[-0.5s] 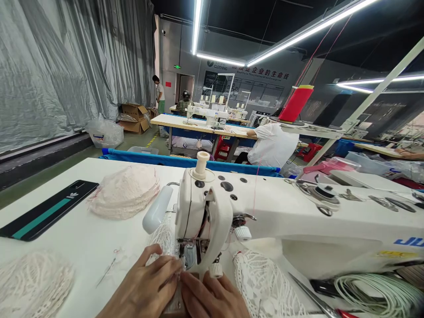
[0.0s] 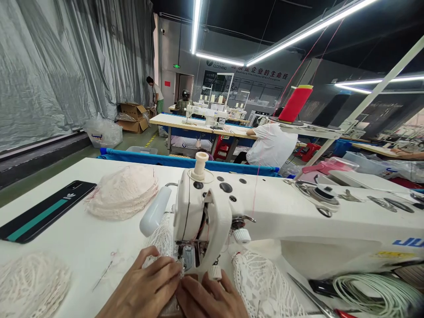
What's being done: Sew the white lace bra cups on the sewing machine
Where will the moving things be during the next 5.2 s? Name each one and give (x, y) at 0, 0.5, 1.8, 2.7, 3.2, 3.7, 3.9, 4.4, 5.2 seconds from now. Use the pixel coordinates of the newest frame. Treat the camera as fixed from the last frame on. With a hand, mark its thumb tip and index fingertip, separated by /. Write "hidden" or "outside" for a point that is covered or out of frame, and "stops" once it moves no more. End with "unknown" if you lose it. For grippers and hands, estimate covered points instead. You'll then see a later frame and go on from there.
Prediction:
white lace bra cup: (265, 284) (253, 284) (225, 262) (223, 261) (226, 262) (226, 261) (227, 262) (229, 265) (229, 266)
left hand: (180, 281)/(186, 276) (180, 296)/(181, 281) (179, 284)/(182, 281) (179, 281)/(181, 284) (179, 285)/(182, 282) (180, 286)/(184, 282) (177, 285)/(180, 284) (179, 277)/(186, 276) (179, 281)/(184, 279)
right hand: (191, 289)/(180, 289) (251, 291)/(253, 298) (208, 266)/(209, 286) (193, 280)/(191, 270) (194, 278)/(189, 269) (196, 270)/(188, 268) (196, 277)/(187, 277) (194, 279)/(186, 271) (193, 280)/(186, 270)

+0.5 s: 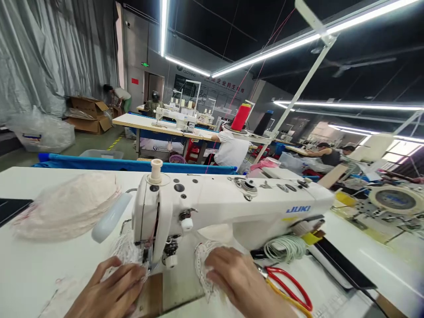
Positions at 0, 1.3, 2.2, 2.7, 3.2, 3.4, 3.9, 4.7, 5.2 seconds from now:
white lace bra cup: (211, 265) (187, 253) (186, 252) (189, 253) (189, 251) (190, 253) stops
left hand: (143, 295)/(146, 282) (142, 284)/(146, 281) (142, 281)/(145, 284) (141, 283)/(146, 282) (142, 284)/(148, 281) (140, 284)/(144, 284) (143, 278)/(150, 275) (143, 281)/(149, 279) (143, 282)/(147, 282)
right hand: (205, 269)/(207, 273) (169, 259)/(170, 275) (156, 274)/(155, 267) (156, 273)/(152, 267) (158, 265)/(152, 266) (159, 271)/(151, 275) (157, 274)/(150, 270) (156, 276)/(150, 269) (154, 276)/(151, 269)

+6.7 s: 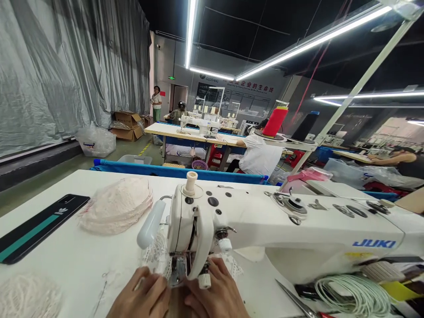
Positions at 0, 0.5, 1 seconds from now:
white lace bra cup: (224, 265) outside hidden
right hand: (183, 294)/(186, 284) outside unknown

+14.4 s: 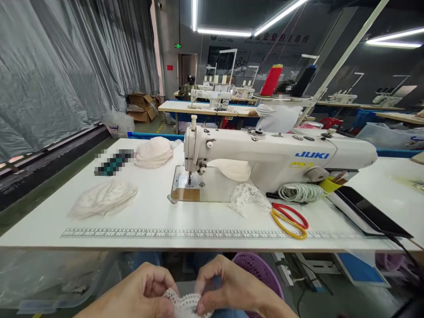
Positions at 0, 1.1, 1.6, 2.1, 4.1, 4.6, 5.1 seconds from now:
white lace bra cup: (185, 306) (176, 310) (186, 300) (196, 219) (204, 178) stops
left hand: (177, 310)/(174, 309) (179, 302)/(168, 311) (180, 311)/(178, 296) (176, 225)/(174, 218) (189, 182)/(193, 186) stops
right hand: outside/(193, 307) (186, 316)/(188, 311) (183, 309)/(185, 308) (212, 221)/(215, 220) unknown

